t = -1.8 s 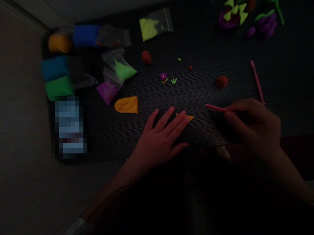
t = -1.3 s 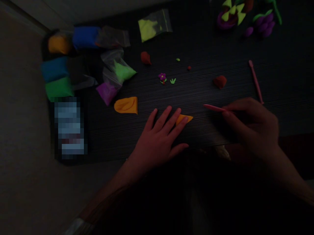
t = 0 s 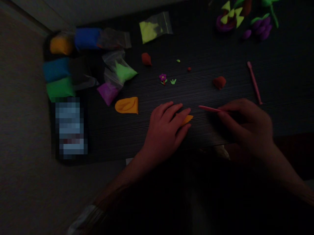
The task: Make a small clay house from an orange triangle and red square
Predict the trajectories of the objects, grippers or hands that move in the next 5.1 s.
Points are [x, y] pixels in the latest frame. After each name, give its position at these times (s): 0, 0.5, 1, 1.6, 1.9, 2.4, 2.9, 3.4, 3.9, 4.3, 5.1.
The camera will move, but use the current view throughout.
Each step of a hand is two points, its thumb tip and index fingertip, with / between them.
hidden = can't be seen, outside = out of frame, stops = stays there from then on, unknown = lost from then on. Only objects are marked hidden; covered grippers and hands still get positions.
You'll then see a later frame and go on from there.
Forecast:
orange clay triangle: [186, 119] [186, 119] [187, 119] [190, 118] [182, 119] [187, 119] [188, 122] [185, 124] [186, 114] [186, 113] [175, 99]
pink plastic clay knife: [221, 112] [222, 111] [222, 111] [222, 110] [216, 107] [223, 100] stops
left hand: [188, 126]/[189, 111] [189, 121]/[189, 114] [190, 121]/[191, 115] [191, 118]/[191, 115] [180, 122]/[177, 111] [185, 123]/[178, 109] [187, 127]/[184, 118] [182, 125]/[178, 107] [177, 125]/[179, 117] [180, 129]/[186, 120] [170, 108]/[171, 96]
right hand: [220, 116]/[218, 112] [221, 116]/[219, 111] [221, 116]/[219, 111] [221, 115]/[220, 111] [218, 110]/[215, 106] [203, 121]/[198, 110] [193, 118]/[189, 122] [193, 122]/[189, 113] [194, 122]/[192, 112] [196, 120]/[193, 111] [219, 95]/[219, 84]

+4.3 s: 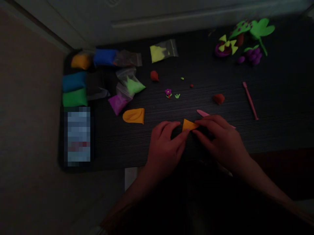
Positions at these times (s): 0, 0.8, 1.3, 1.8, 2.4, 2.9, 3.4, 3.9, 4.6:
orange clay triangle: [189, 125] [179, 113] stops
red clay piece: [219, 98] [217, 98] [183, 140] [183, 137] [183, 128] [184, 124] [185, 134] [190, 134] [191, 135]
left hand: [183, 140]/[188, 132] [174, 120]/[175, 109] [189, 144]/[188, 135] [187, 140]/[187, 136] [181, 134]/[177, 124] [179, 138]/[185, 126] [180, 146]/[185, 137] [182, 150]/[191, 138] [186, 155]/[192, 136]
right hand: [198, 132]/[195, 124] [218, 110]/[218, 100] [189, 149]/[183, 144] [189, 144]/[185, 134] [189, 132]/[184, 129] [189, 130]/[187, 123] [191, 138]/[187, 133] [197, 144]/[190, 136] [197, 145]/[191, 137]

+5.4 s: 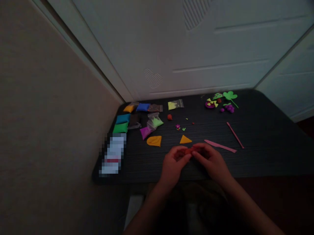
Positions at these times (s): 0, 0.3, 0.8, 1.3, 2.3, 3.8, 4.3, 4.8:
left hand: [190, 155]/[188, 150] [194, 155]/[192, 148] [192, 155]/[192, 151] [190, 155]/[190, 152] [192, 157]/[192, 150] [192, 157]/[193, 156] [190, 155]/[191, 159] [192, 157]/[192, 160]
right hand: [194, 153]/[193, 148] [194, 155]/[195, 145] [194, 154]/[191, 153] [192, 156]/[189, 153] [197, 154]/[193, 151] [194, 156]/[193, 160] [195, 155]/[192, 155] [194, 156]/[194, 161]

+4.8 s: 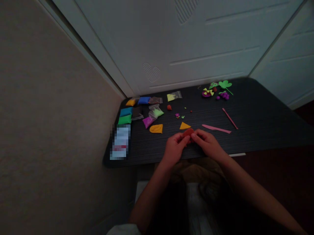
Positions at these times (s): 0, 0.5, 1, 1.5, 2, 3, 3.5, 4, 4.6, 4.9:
left hand: [190, 137]/[190, 140] [188, 136]/[191, 142] [189, 136]/[190, 143] [185, 135]/[186, 136] [188, 136]/[188, 133] [187, 136]/[189, 135] [186, 135]/[187, 135] [187, 136]/[188, 135] [185, 134]/[186, 132] [189, 136]/[189, 133]
right hand: [192, 136]/[192, 141] [193, 135]/[193, 142] [192, 136]/[193, 144] [188, 142]/[189, 145] [194, 133]/[193, 136] [191, 136]/[190, 135] [190, 137]/[188, 135] [190, 138]/[188, 138] [191, 137]/[189, 137] [193, 135]/[191, 133]

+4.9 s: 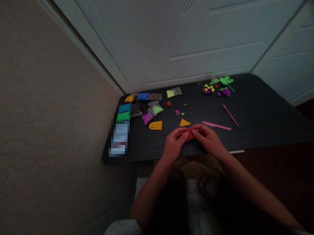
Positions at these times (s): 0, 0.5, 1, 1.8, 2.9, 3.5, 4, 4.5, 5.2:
left hand: [189, 133]/[189, 130] [188, 133]/[190, 132] [187, 132]/[189, 130] [188, 134]/[186, 128] [190, 135]/[185, 125] [190, 136]/[185, 125] [189, 135]/[185, 125] [185, 130]/[180, 122] [177, 130]/[176, 127]
right hand: [193, 132]/[191, 130] [192, 133]/[190, 131] [192, 133]/[190, 131] [189, 139]/[188, 126] [186, 142]/[184, 131] [186, 142]/[184, 133] [186, 141]/[184, 133] [187, 139]/[188, 130] [190, 134]/[189, 134]

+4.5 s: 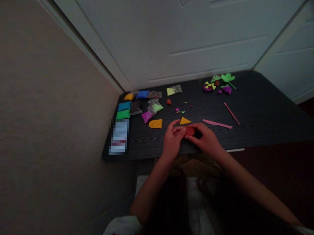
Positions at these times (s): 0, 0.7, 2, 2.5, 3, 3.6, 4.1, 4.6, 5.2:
rounded orange clay slab: [156, 124] [156, 124] [154, 127] [153, 127] [156, 129] [154, 127] [154, 130] [139, 134] [139, 135]
left hand: [185, 129]/[180, 120] [177, 129]/[176, 125] [151, 126]/[153, 124] [153, 127]/[153, 121] [158, 131]/[155, 119] [151, 125]/[152, 117] [158, 130]/[158, 125] [141, 125]/[143, 122] [138, 124]/[138, 119]
right hand: [187, 137]/[188, 128] [190, 132]/[189, 132] [191, 134]/[190, 137] stops

